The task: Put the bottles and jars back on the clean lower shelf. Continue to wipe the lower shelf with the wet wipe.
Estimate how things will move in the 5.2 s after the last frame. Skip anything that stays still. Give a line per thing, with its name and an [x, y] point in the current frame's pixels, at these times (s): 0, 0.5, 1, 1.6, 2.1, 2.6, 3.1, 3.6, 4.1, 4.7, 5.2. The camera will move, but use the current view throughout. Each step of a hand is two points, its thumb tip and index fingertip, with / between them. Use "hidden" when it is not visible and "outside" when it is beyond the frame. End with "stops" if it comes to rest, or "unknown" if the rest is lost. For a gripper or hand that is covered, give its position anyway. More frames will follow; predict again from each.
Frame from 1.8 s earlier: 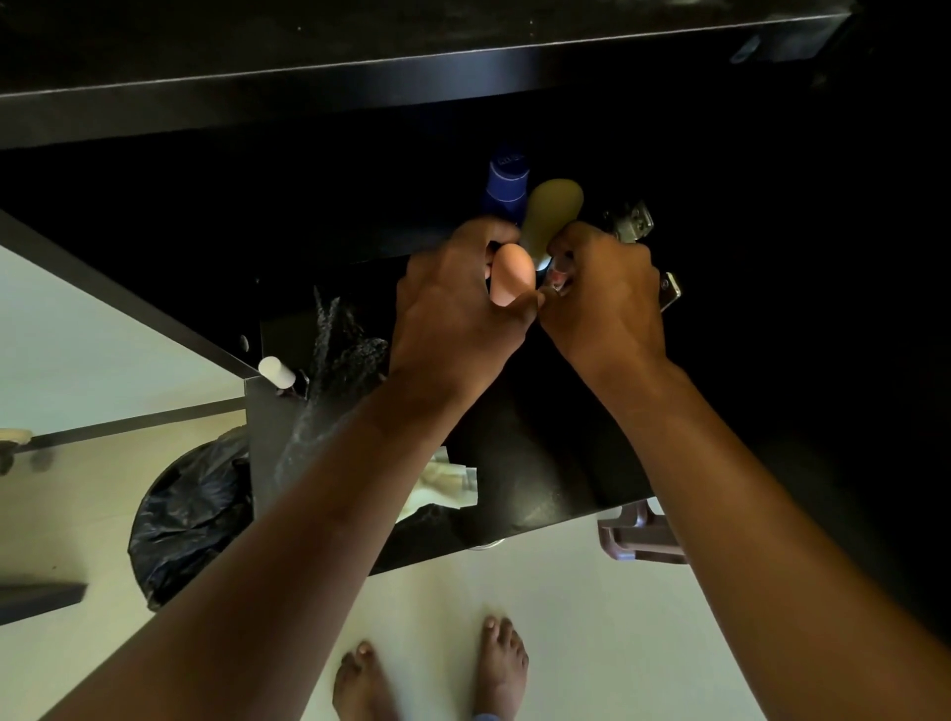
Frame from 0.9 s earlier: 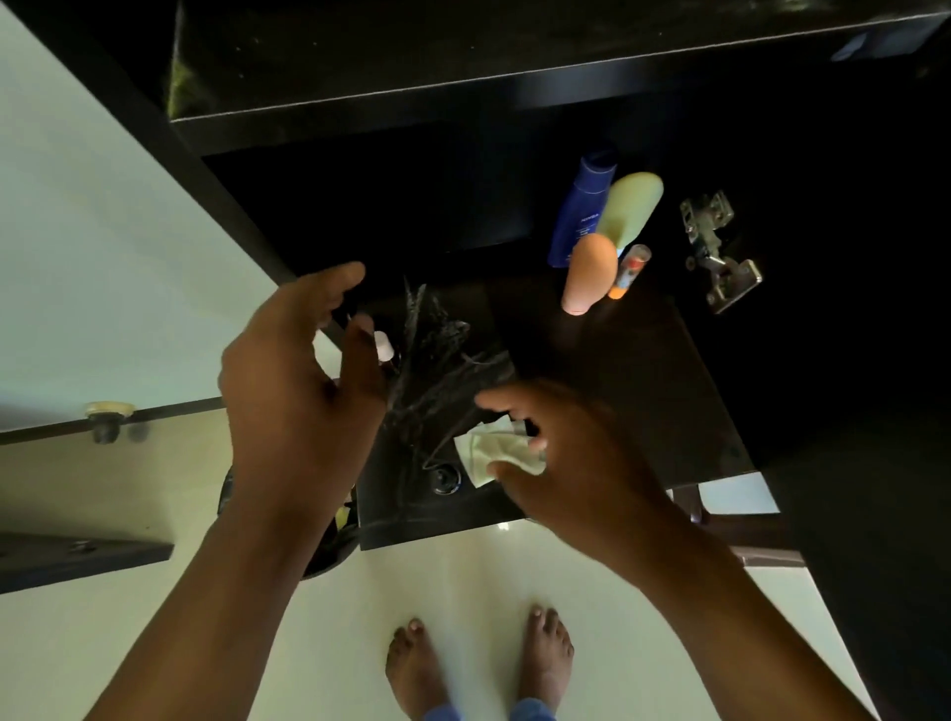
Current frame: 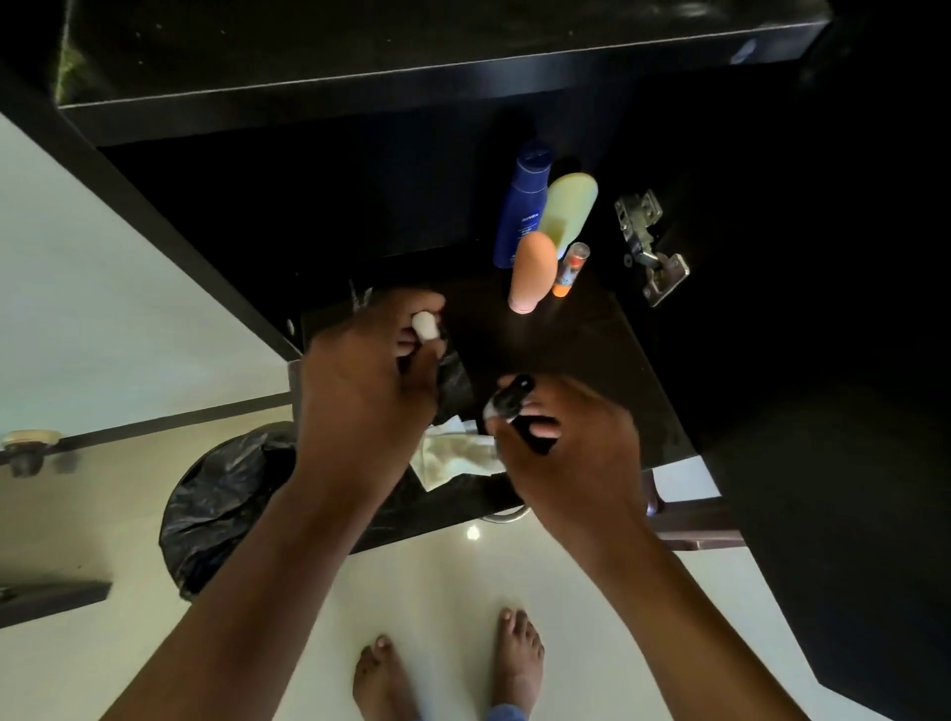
white-capped nail polish bottle: [428, 333] [560, 336] [566, 339] stops
black-capped nail polish bottle: [508, 400] [612, 346] [604, 353] stops
white wet wipe: [453, 453] [453, 453] [453, 453] [453, 453] [420, 455] [354, 375] [347, 293] [343, 276] [322, 275] [312, 412] [323, 319]
left hand: [437, 339]/[442, 300] [568, 345]/[580, 306] [565, 348]/[574, 300] [446, 438]/[451, 366] [386, 573]/[355, 476] [387, 568]/[358, 484] [387, 567]/[354, 486] [385, 573]/[350, 491] [385, 573]/[353, 486] [386, 563]/[342, 475] [384, 555]/[343, 480]
right hand: [494, 418]/[503, 401] [599, 356]/[615, 330] [592, 369]/[609, 336] [512, 473]/[489, 428] [453, 535]/[423, 488] [397, 402]/[383, 393] [397, 328]/[379, 310] [393, 293]/[385, 291] [361, 287]/[354, 291] [347, 428]/[343, 414] [366, 334]/[365, 327]

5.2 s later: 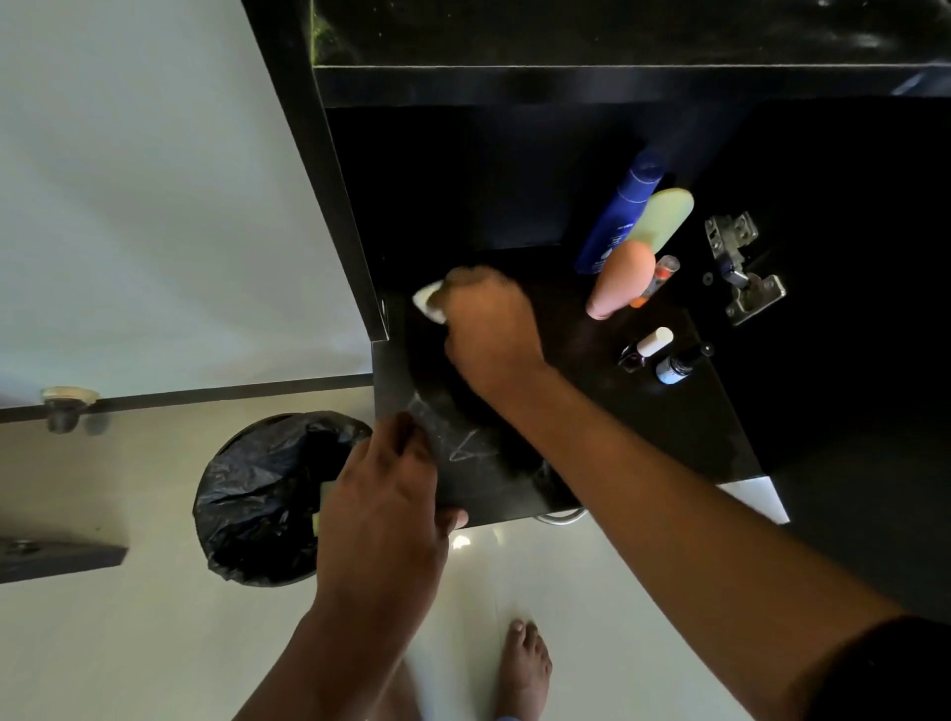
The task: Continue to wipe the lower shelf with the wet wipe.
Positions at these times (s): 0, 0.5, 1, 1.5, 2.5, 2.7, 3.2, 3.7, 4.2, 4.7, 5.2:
white wet wipe: [429, 300] [509, 324] [487, 293] [395, 279] [389, 365] [376, 418] [379, 482] [480, 447] [533, 424] [582, 438] [657, 451]
left hand: [465, 533]/[433, 456] [467, 536]/[435, 453] [472, 541]/[437, 455] [467, 533]/[413, 439] [392, 539]/[371, 350] [342, 523]/[357, 355] [348, 454]/[376, 353] [423, 554]/[387, 370] [441, 537]/[414, 363] [454, 541]/[419, 367] [531, 491]/[516, 334]
right hand: [455, 321]/[454, 313] [551, 360]/[538, 351] [522, 333]/[512, 320] [417, 283]/[411, 285] [406, 389]/[393, 371] [412, 455]/[387, 429] [418, 522]/[382, 493] [512, 487]/[484, 452] [562, 476]/[538, 436] [613, 489]/[594, 449] [676, 498]/[658, 460]

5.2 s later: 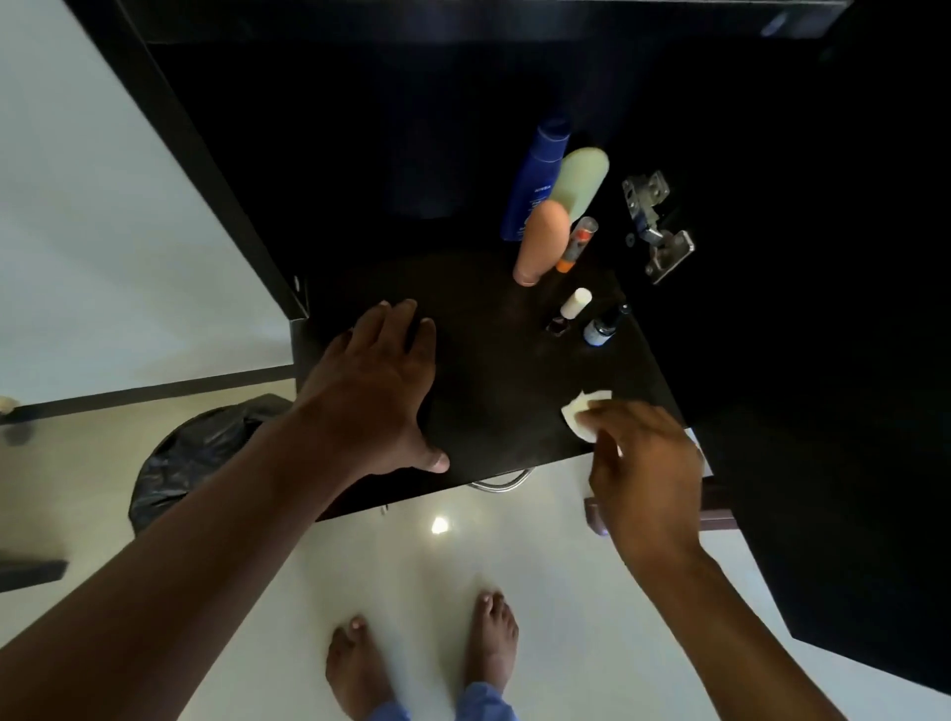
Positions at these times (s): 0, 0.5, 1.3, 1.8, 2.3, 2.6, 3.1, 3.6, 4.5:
white wet wipe: [584, 413] [634, 397] [652, 398] [550, 411] [554, 391] [447, 316] [421, 288] [315, 264] [426, 278]
left hand: [457, 461]/[436, 305] [477, 459]/[458, 299] [486, 457]/[464, 292] [486, 455]/[462, 291] [483, 451]/[445, 283] [427, 417]/[378, 277] [419, 418]/[368, 274] [411, 428]/[316, 310] [379, 476]/[317, 323]
right hand: [604, 457]/[585, 421] [642, 469]/[624, 420] [652, 472]/[652, 410] [575, 501]/[542, 435] [576, 461]/[551, 416] [472, 367]/[448, 354] [444, 327]/[430, 308] [334, 263]/[339, 270] [458, 328]/[444, 304]

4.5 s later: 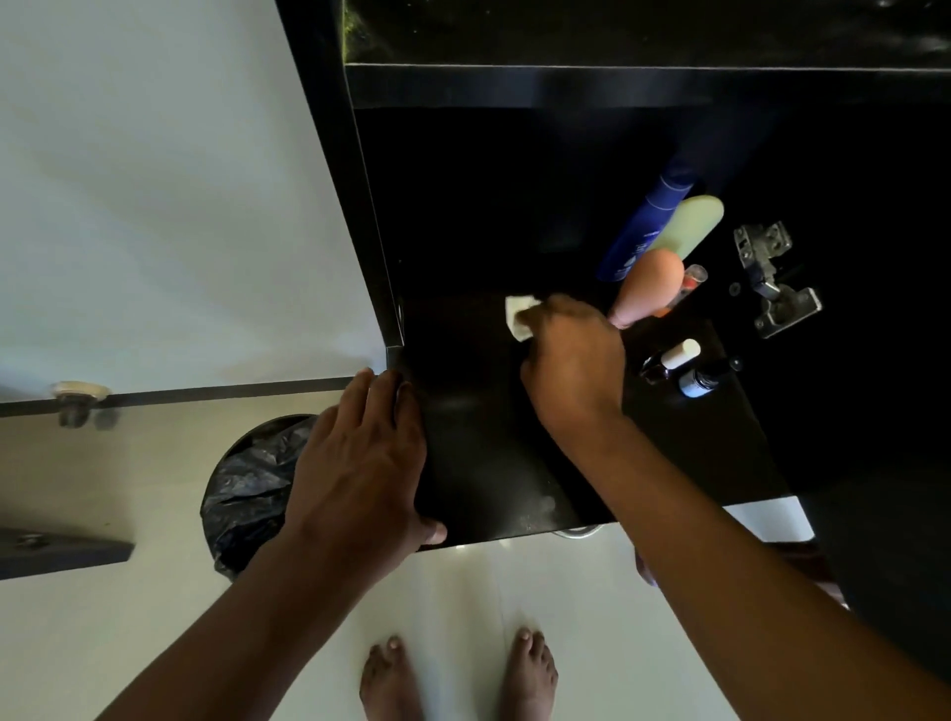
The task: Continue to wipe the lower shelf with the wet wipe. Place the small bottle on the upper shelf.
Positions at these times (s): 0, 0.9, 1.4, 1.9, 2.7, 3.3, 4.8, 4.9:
white wet wipe: [520, 315] [533, 477] [675, 453] [496, 314] [617, 433] [292, 517] hidden hidden
left hand: [468, 518]/[420, 357] [518, 561]/[491, 384] [545, 552]/[520, 389] [490, 483]/[453, 331] [501, 477]/[477, 353] [196, 461]/[225, 399] [657, 400]/[636, 343] [676, 393]/[648, 335]
right hand: [549, 368]/[535, 342] [571, 535]/[530, 496] [699, 514]/[676, 465] [525, 347]/[512, 343] [639, 504]/[617, 458] [328, 569]/[308, 538] [713, 417]/[764, 394] [701, 400]/[762, 356]

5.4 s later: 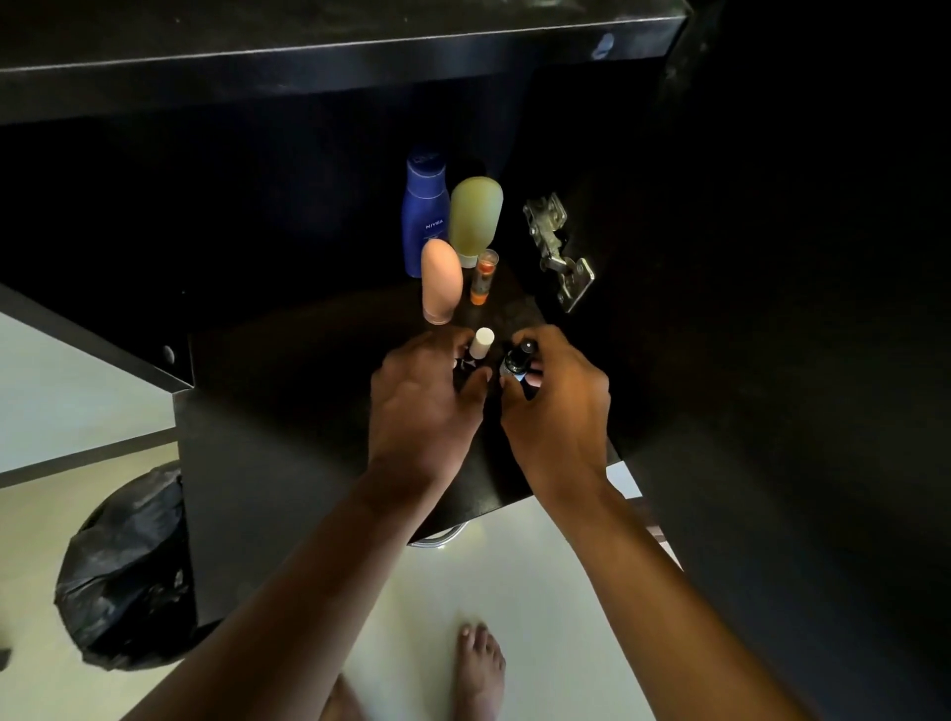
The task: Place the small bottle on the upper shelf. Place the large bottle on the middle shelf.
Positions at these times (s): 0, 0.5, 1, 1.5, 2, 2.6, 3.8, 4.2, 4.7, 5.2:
peach squeeze bottle: [440, 279] [440, 279] [440, 279] [440, 279] [440, 279] [440, 279] [440, 279] [446, 286] [390, 300] [307, 309]
orange lip balm tube: [483, 277] [483, 277] [483, 277] [483, 277] [483, 277] [483, 277] [483, 277] [489, 275] [435, 274] [360, 284]
white-capped nail polish bottle: [477, 349] [435, 344] hidden hidden hidden hidden hidden hidden hidden hidden
black-capped nail polish bottle: [519, 360] [519, 319] hidden hidden hidden hidden hidden hidden hidden hidden
left hand: [488, 367]/[480, 340] [440, 380]/[448, 335] unknown
right hand: [500, 374]/[512, 338] [491, 344]/[507, 291] unknown

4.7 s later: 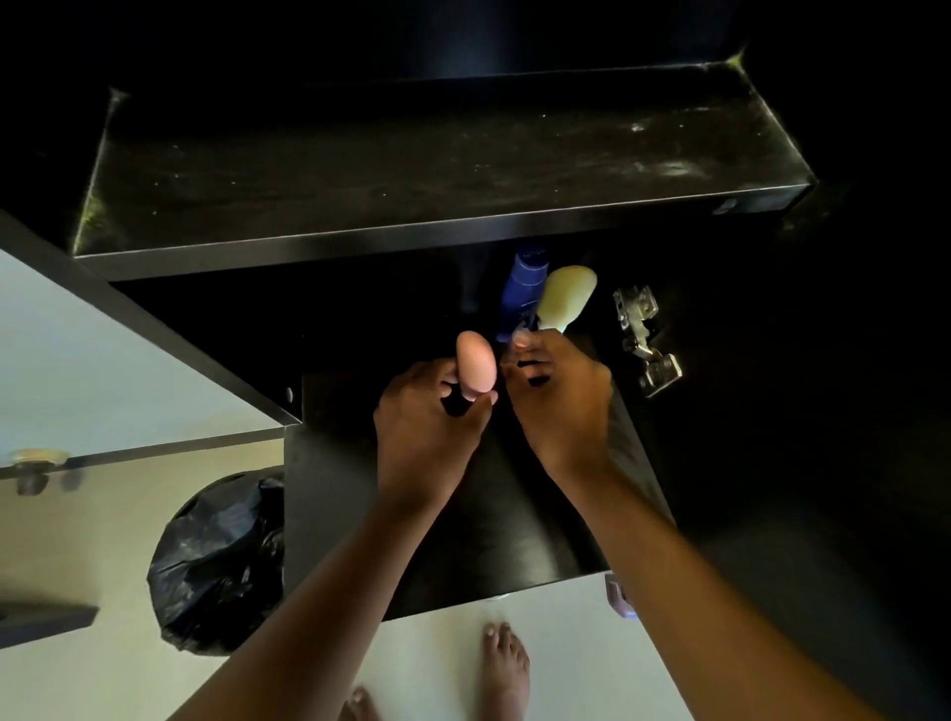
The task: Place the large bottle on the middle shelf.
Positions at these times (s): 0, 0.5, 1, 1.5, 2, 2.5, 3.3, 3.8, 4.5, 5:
peach squeeze bottle: [475, 364] [398, 368] [461, 366] outside outside outside [342, 34] [336, 42] stops
orange lip balm tube: [519, 343] [446, 345] [443, 333] stops
yellow-green squeeze bottle: [565, 297] [565, 297] [565, 297] [561, 297] [557, 297] [581, 311] [622, 55] [602, 76] stops
left hand: [490, 394]/[469, 383] [425, 398]/[403, 395] [481, 441]/[442, 402] [394, 75]/outside [375, 78]/outside [392, 72]/outside [389, 75]/outside [388, 71]/outside [510, 338]/[491, 280] [556, 306]/[539, 289]
right hand: [511, 363]/[516, 342] [451, 363]/[458, 353] [441, 435]/[449, 375] [562, 277]/[542, 183] [571, 301]/[581, 284] [579, 315]/[611, 284] outside [587, 69]/outside [529, 323]/[545, 304] [527, 315]/[524, 293]

